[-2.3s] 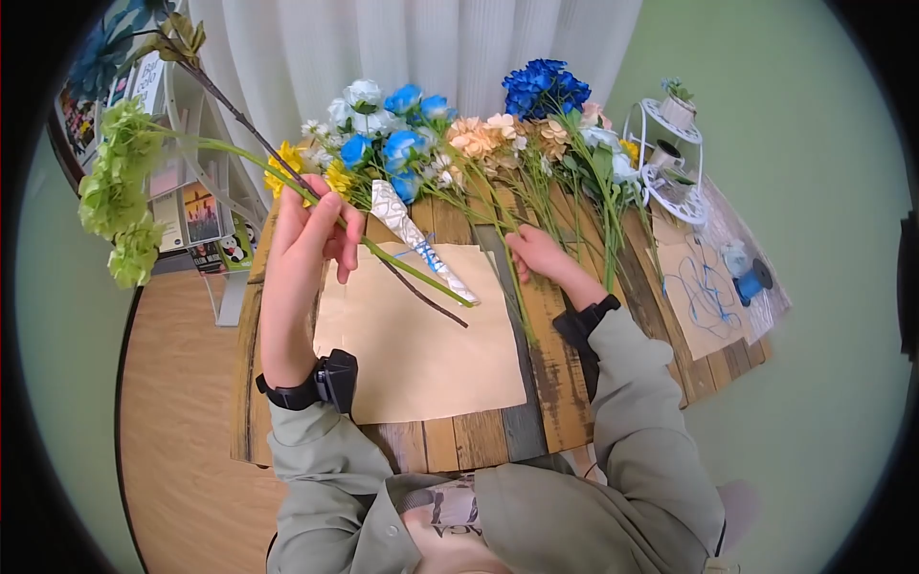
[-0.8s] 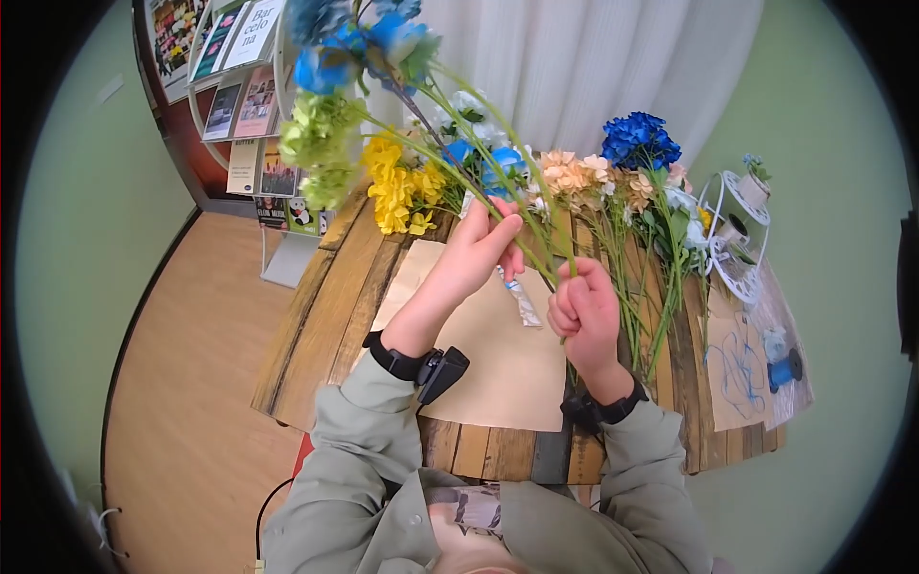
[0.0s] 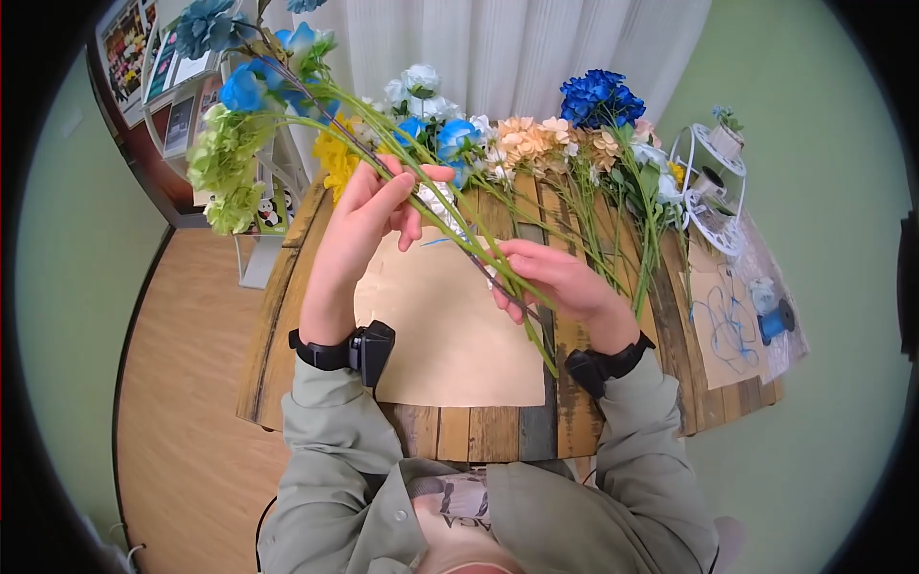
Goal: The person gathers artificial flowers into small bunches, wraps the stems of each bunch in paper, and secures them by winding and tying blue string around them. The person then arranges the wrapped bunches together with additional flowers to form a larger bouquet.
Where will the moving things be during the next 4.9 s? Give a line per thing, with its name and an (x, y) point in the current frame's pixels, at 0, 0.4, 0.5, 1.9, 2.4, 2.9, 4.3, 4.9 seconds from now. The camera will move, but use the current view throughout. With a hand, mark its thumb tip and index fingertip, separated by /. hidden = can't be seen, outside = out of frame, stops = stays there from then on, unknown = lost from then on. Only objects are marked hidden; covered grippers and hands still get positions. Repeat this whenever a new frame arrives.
green hydrangea stem: (233, 155) (280, 139) (279, 133) (321, 157) (273, 149) (201, 174) (160, 176) (194, 26)
dusty blue flower with brown stem: (280, 60) (319, 55) (338, 58) (395, 90) (351, 86) (277, 86) (214, 43) outside
bright blue rose stem: (294, 89) (370, 77) (384, 70) (395, 90) (351, 86) (262, 107) (191, 58) outside
left hand: (405, 171)/(404, 176) (419, 191)/(415, 194) (437, 199)/(433, 201) (465, 185)/(474, 185) (425, 163)/(429, 149) (378, 141)/(397, 129) (345, 86)/(351, 149) (506, 0)/(481, 15)
right hand: (513, 262)/(496, 274) (534, 229)/(518, 243) (526, 236)/(510, 251) (504, 250)/(500, 263) (498, 260)/(472, 252) (483, 278)/(466, 298) (478, 248)/(478, 239) (592, 168)/(591, 184)

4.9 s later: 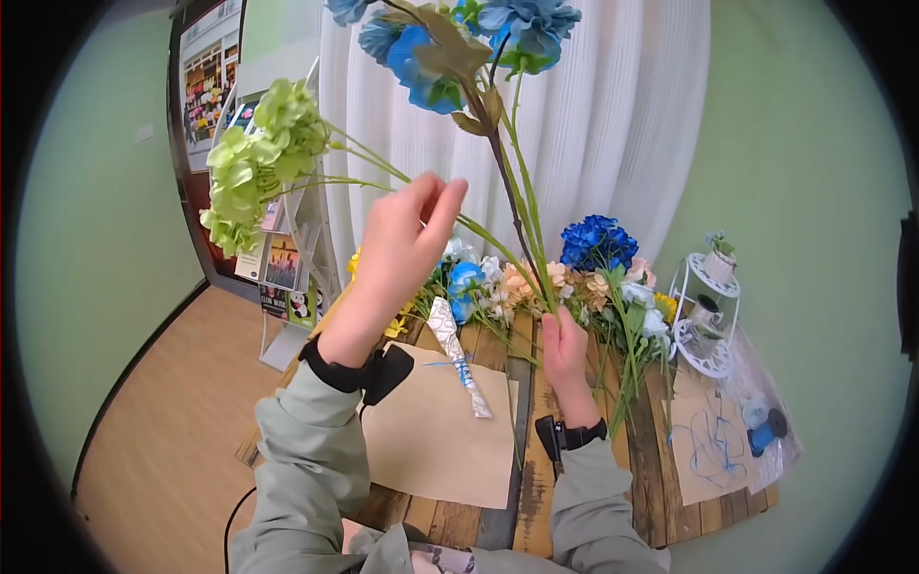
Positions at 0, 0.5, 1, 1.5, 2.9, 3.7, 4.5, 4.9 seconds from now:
green hydrangea stem: (273, 155) (269, 219) (275, 240) (270, 246) (214, 177) (78, 279) (199, 261) (209, 261)
dusty blue flower with brown stem: (485, 112) (500, 138) (411, 162) (463, 137) (407, 149) (229, 150) (242, 205) (321, 183)
bright blue rose stem: (467, 69) (390, 97) (444, 79) (449, 101) (450, 78) (128, 130) (277, 135) (311, 178)
left hand: (465, 199)/(454, 205) (517, 178)/(508, 154) (426, 164)/(413, 160) (487, 256)/(482, 250) (482, 226)/(458, 267) (260, 165)/(272, 193) (383, 228)/(376, 278) (402, 275)/(428, 279)
right hand: (547, 314)/(549, 326) (544, 314)/(539, 323) (546, 315)/(539, 325) (545, 315)/(539, 317) (485, 338)/(488, 361) (509, 327)/(507, 318) (468, 356)/(483, 317) (457, 364)/(454, 365)

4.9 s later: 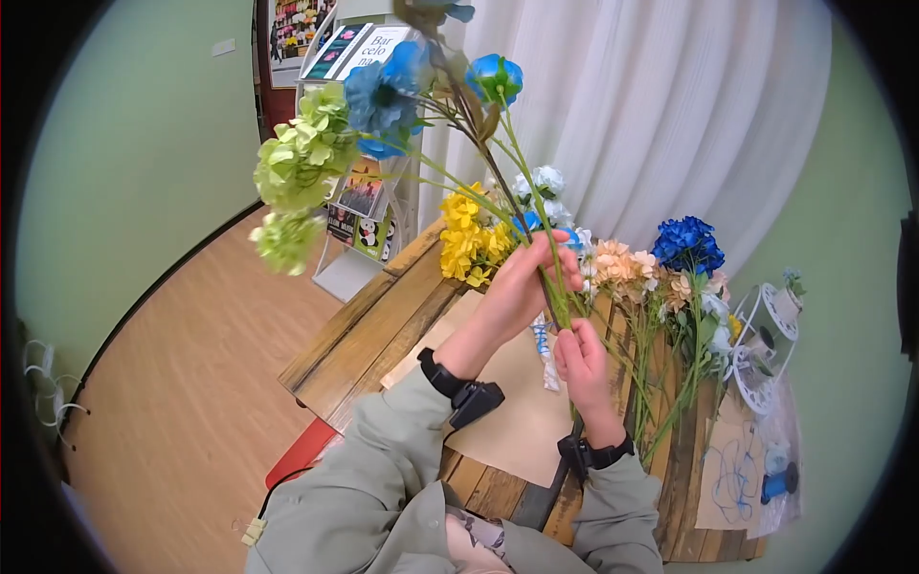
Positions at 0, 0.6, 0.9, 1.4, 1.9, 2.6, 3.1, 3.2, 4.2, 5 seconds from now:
green hydrangea stem: (307, 165) (334, 119) (330, 128) (341, 159) (309, 174) (319, 148) (319, 169) (324, 158) (304, 174) (271, 225)
dusty blue flower with brown stem: (462, 108) (504, 127) (533, 124) (444, 117) (378, 118) (370, 95) (362, 95) (365, 88) (380, 99) (378, 93)
bright blue rose stem: (452, 100) (470, 85) (447, 88) (471, 81) (392, 95) (399, 81) (394, 87) (400, 82) (393, 95) (364, 80)
bright blue rose stem: (553, 234) (553, 234) (553, 234) (553, 234) (553, 234) (553, 234) (553, 234) (553, 234) (583, 43) (280, 152)
small white blossom sprig: hidden hidden hidden hidden hidden (644, 272) (627, 238) (637, 278) hidden hidden
left hand: (540, 228)/(565, 239) (552, 246)/(556, 275) (556, 248)/(563, 272) (534, 238)/(545, 278) (464, 201)/(484, 244) (458, 192)/(458, 237) (459, 196)/(460, 237) (463, 196)/(462, 238) (494, 207)/(493, 248) (504, 210)/(506, 250)
right hand: (562, 333)/(556, 334) (544, 215)/(557, 200) (541, 204)/(553, 199) (491, 205)/(489, 184) (518, 336)/(519, 336) (573, 325)/(587, 330) (660, 308)/(671, 305) (631, 330)/(641, 324) (602, 256)/(607, 260) (523, 323)/(532, 308)

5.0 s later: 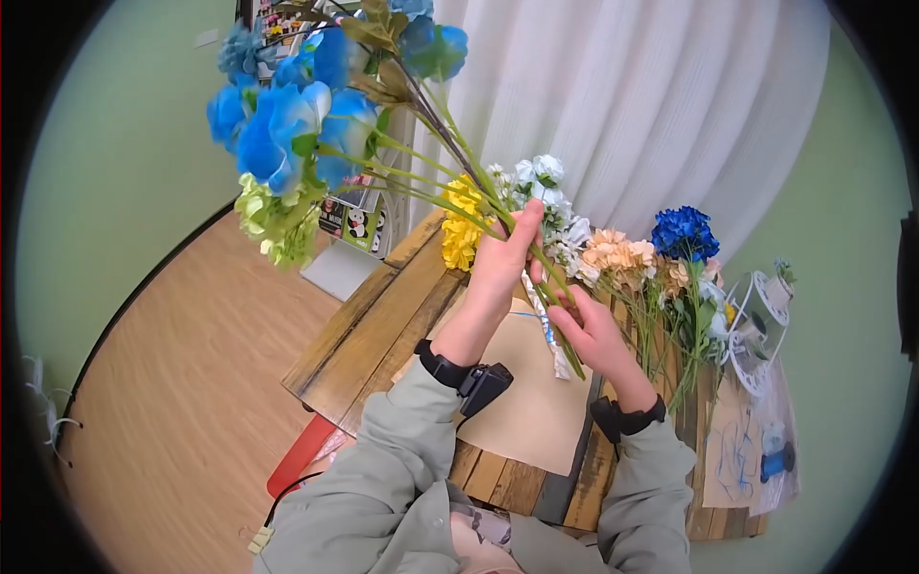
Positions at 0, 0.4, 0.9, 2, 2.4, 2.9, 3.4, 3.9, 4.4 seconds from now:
green hydrangea stem: (280, 218) (259, 222) (386, 172) (214, 221) (208, 268) (258, 210) (344, 197) (350, 153) (346, 194)
dusty blue flower with brown stem: (402, 75) (433, 106) (387, 45) (356, 94) (386, 76) (494, 72) (647, 116) (522, 107) (589, 107)
bright blue rose stem: (388, 60) (413, 93) (439, 55) (310, 84) (304, 86) (407, 67) (441, 100) (497, 66) (475, 103)
bright blue rose stem: (294, 136) (327, 114) (267, 138) (262, 184) (311, 204) (387, 172) (374, 210) (419, 145) (394, 167)
left hand: (535, 202)/(535, 242) (547, 213)/(531, 253) (525, 203)/(504, 258) (503, 196)/(502, 239) (528, 212)/(539, 241) (596, 273)/(584, 231) (607, 265)/(600, 286) (589, 252)/(594, 256) (597, 273)/(599, 284)
right hand: (549, 315)/(554, 299) (535, 329)/(547, 342) (538, 361)/(545, 366) (618, 292)/(611, 287) (542, 266)/(541, 250) (543, 231)/(553, 224) (618, 209)/(610, 198) (568, 254)/(569, 237) (590, 240)/(585, 227)

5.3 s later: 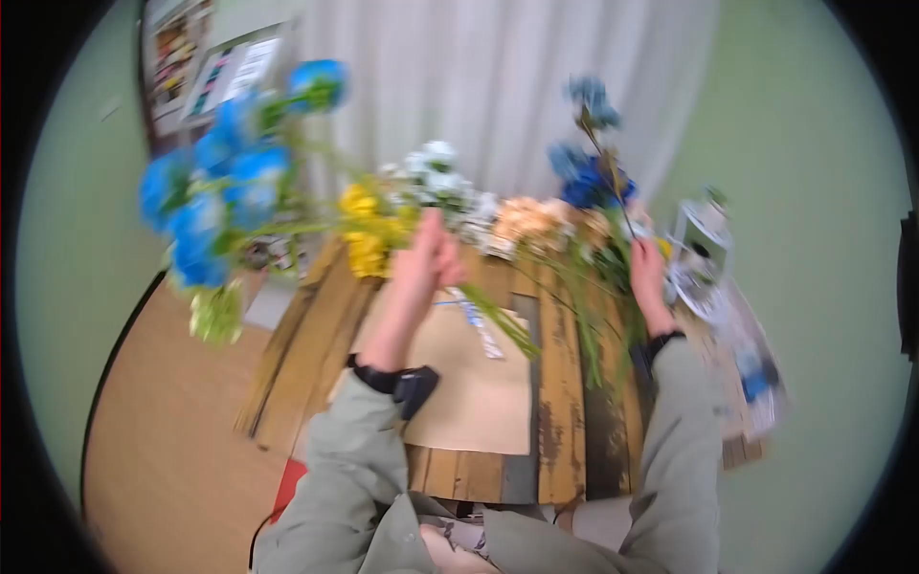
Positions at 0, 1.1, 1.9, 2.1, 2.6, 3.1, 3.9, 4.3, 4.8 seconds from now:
green hydrangea stem: (215, 304) (259, 278) (252, 279) (247, 289) (234, 282) (197, 295) (211, 392) (195, 337) (177, 329)
dusty blue flower with brown stem: (609, 165) (642, 207) (663, 166) (673, 163) (624, 118) (493, 124) (568, 89) (583, 172) (564, 189)
bright blue rose stem: (273, 115) (302, 115) (277, 118) (277, 113) (286, 112) (237, 124) (202, 177) (219, 153) (208, 139)
bright blue rose stem: (208, 201) (223, 205) (211, 222) (214, 223) (234, 204) (224, 222) (202, 309) (234, 245) (217, 240)
dark blue hydrangea stem: (596, 187) (596, 181) (619, 101) (571, 112) (515, 42) (370, 109) (361, 136) (357, 106) (341, 92)
left hand: (432, 211)/(433, 253) (431, 204)/(431, 248) (410, 200)/(408, 240) (413, 197)/(413, 238) (462, 221)/(460, 253) (486, 239)/(477, 236) (438, 229)/(426, 241) (461, 236)/(446, 248) (449, 222)/(446, 243)
right hand: (636, 242)/(635, 239) (644, 277)/(650, 275) (647, 241)/(641, 250) (652, 238)/(643, 250) (601, 250)/(587, 241) (495, 277)/(490, 259) (602, 211)/(595, 203) (604, 214)/(609, 186) (462, 302)/(471, 301)

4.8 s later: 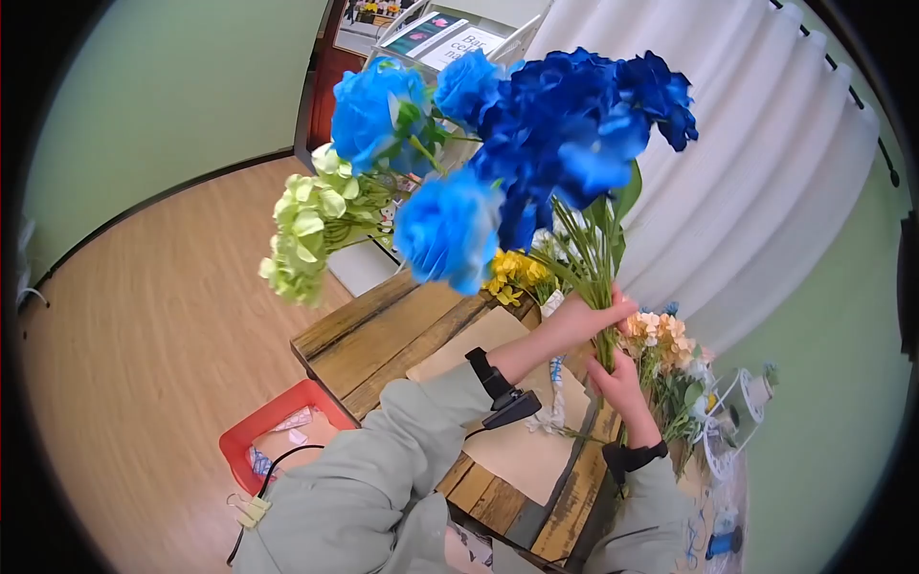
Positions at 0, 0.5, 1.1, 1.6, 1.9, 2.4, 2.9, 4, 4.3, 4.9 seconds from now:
green hydrangea stem: (319, 222) (359, 183) (375, 148) (398, 3) (323, 167) (464, 37) (480, 269) (383, 196) (389, 231) (352, 264)
bright blue rose stem: (467, 93) (480, 95) (514, 87) (526, 92) (536, 115) (585, 157) (621, 193) (541, 99) (475, 139) (455, 136)
bright blue rose stem: (416, 179) (450, 139) (608, 128) (671, 144) (703, 175) (750, 256) (660, 133) (691, 202) (670, 203) (664, 156)
dark blue hydrangea stem: (574, 136) (576, 133) (611, 163) (566, 182) (573, 178) (507, 228) (541, 180) (549, 270) (540, 274) (546, 279)
left hand: (634, 300)/(617, 312) (612, 284)/(590, 313) (631, 311)/(647, 296) (633, 315)/(635, 299) (626, 304)/(620, 296) (605, 281)/(598, 282) (633, 313)/(618, 289) (609, 371)/(605, 360) (607, 370)/(606, 356) (594, 375)/(599, 357)
right hand: (586, 360)/(588, 362) (566, 368)/(573, 383) (594, 373)/(597, 385) (604, 375)/(590, 377) (635, 367)/(630, 349) (698, 327)/(684, 329) (627, 348)/(621, 352) (596, 368)/(599, 364) (590, 364)/(592, 367) (595, 356)/(598, 360)

